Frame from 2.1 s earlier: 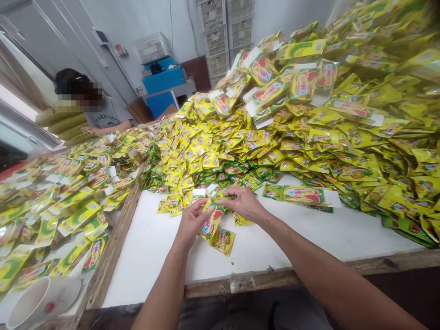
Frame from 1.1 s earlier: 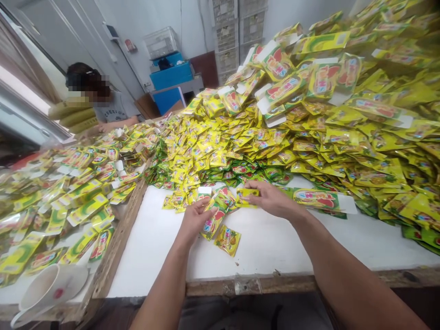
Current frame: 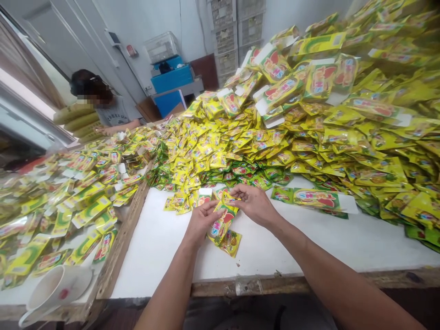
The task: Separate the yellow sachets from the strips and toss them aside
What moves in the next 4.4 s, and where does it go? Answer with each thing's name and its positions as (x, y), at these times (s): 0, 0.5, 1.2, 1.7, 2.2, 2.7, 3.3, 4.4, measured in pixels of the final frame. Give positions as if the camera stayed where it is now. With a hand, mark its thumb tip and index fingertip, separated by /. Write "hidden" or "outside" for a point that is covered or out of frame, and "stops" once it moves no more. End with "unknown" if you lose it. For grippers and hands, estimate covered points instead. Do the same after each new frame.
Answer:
yellow-green carton with white flap: (221, 225) (220, 223) (221, 223) (219, 224) (223, 228) (104, 181) hidden hidden
yellow-green carton with white flap: (204, 198) (204, 198) (204, 198) (204, 198) (204, 198) (204, 198) (170, 214) (179, 219)
left hand: (226, 211)/(224, 200) (224, 211)/(221, 199) (223, 209)/(226, 199) (222, 208)/(224, 198) (226, 212)/(230, 205) (136, 180)/(113, 178) (185, 210)/(177, 205) (194, 212)/(195, 205)
right hand: (229, 201)/(231, 198) (228, 197)/(232, 196) (228, 197)/(232, 201) (227, 202)/(235, 206) (219, 217)/(229, 222) (227, 196)/(231, 192) (222, 208)/(213, 204) (201, 198)/(210, 199)

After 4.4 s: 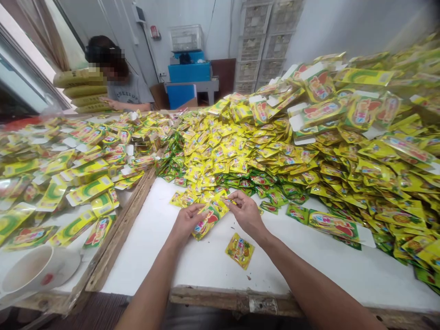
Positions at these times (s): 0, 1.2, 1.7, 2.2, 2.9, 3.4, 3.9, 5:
yellow-green carton with white flap: (207, 220) (187, 215) (195, 220) (199, 219) (197, 220) (201, 226) (201, 226) (196, 220)
green sachet: hidden (221, 189) (213, 199) hidden hidden hidden hidden hidden
green sachet: hidden hidden hidden (226, 196) (225, 196) (221, 213) (220, 213) hidden
left hand: (209, 213)/(208, 206) (193, 205)/(190, 197) (201, 209)/(200, 203) (201, 209)/(199, 204) (201, 209)/(199, 205) (206, 213)/(207, 208) (207, 217)/(207, 208) (206, 213)/(204, 214)
right hand: (221, 200)/(227, 203) (227, 189)/(224, 188) (210, 201)/(216, 193) (227, 202)/(228, 193) (225, 196)/(221, 195) (225, 208)/(216, 211) (218, 208)/(221, 211) (219, 202)/(220, 191)

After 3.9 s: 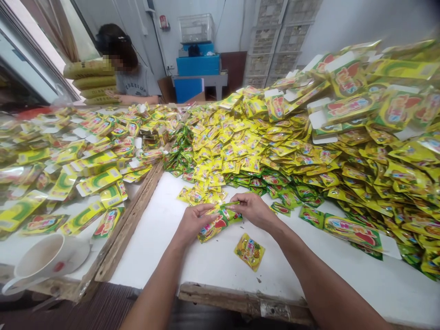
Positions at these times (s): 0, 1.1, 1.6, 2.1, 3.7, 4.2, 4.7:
yellow sachet: hidden hidden (216, 201) (213, 199) (245, 193) (267, 205) (270, 202)
left hand: (218, 216)/(216, 207) (217, 212)/(213, 212) (195, 187)/(185, 191) (207, 209)/(199, 196) unknown
right hand: (229, 207)/(231, 210) (230, 201)/(231, 190) (259, 190)/(259, 191) (222, 206)/(218, 195) (245, 191)/(242, 189) (266, 200)/(261, 198) (268, 196)/(269, 199)

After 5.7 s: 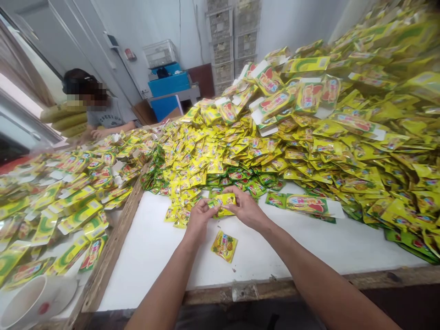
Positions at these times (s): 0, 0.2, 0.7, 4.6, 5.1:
green watermelon sachet: hidden hidden hidden (254, 218) (237, 216)
left hand: (220, 205)/(215, 201) (224, 202)/(216, 196) (225, 204)/(222, 211) unknown
right hand: (224, 205)/(222, 192) (223, 202)/(227, 196) (236, 203)/(239, 202) (246, 203)/(251, 200) (234, 208)/(234, 205)

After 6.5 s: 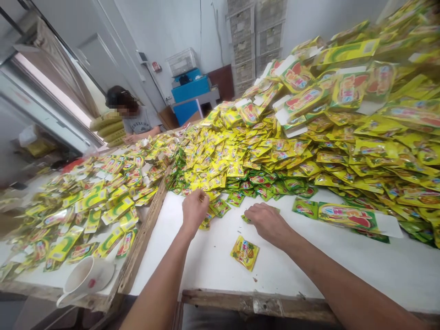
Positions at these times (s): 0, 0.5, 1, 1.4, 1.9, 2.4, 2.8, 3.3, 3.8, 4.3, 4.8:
green watermelon sachet: (247, 217) (249, 205) (245, 208) (249, 213) hidden hidden hidden hidden hidden hidden hidden
yellow sachet: (208, 198) (222, 200) (234, 208) (240, 210) hidden hidden hidden hidden hidden hidden hidden
yellow-green carton with white flap: (303, 101) (303, 101) (303, 101) (303, 101) (305, 101) (241, 180) (222, 204) (239, 224) (238, 225) (232, 227) (237, 221)
left hand: (207, 198)/(208, 197) (222, 200)/(222, 198) (248, 211)/(244, 206) (246, 215)/(234, 201) (234, 208)/(233, 206) (226, 201)/(233, 199) (223, 201)/(221, 198) (243, 214)/(243, 208) (243, 219)/(243, 207) (240, 212)/(241, 207) (246, 223)/(244, 220)
right hand: (255, 215)/(252, 223) (246, 199)/(248, 201) (244, 203)/(248, 204) (240, 214)/(240, 212) (290, 103)/(305, 96) (247, 175)/(248, 169) (234, 215)/(235, 210) (247, 206)/(246, 204) (245, 203)/(243, 203) (243, 208)/(240, 204) (242, 209)/(241, 196)

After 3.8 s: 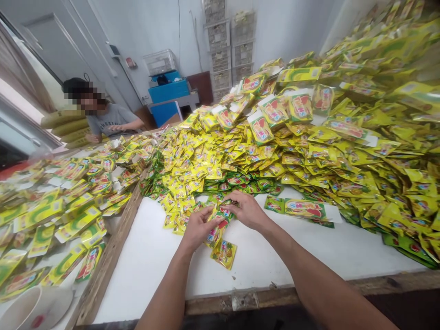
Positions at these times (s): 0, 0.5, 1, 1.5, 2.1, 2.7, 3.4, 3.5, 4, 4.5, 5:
yellow-green carton with white flap: (217, 225) (212, 228) (217, 221) (166, 213) (111, 203) stops
yellow pineapple sachet: (224, 254) (224, 254) (224, 254) (225, 255) (227, 210) (222, 207) (264, 138) (267, 132) (233, 198) stops
green sachet: hidden hidden hidden (202, 213) (203, 210) (212, 205) hidden hidden hidden hidden hidden
yellow-green carton with white flap: (260, 127) (260, 127) (260, 127) (260, 127) (260, 127) (260, 127) (258, 125) (262, 120) (208, 205) (215, 217) (215, 216)
left hand: (222, 219)/(222, 207) (219, 213)/(220, 208) (224, 223)/(223, 220) unknown
right hand: (223, 204)/(222, 204) (222, 208)/(219, 205) (220, 209)/(220, 197) (219, 236)/(217, 220) (225, 208)/(225, 204) (224, 206)/(228, 196) (250, 127)/(256, 126) (252, 129)/(257, 129) (223, 199)/(225, 198) (230, 200)/(229, 197) (231, 203)/(231, 204)

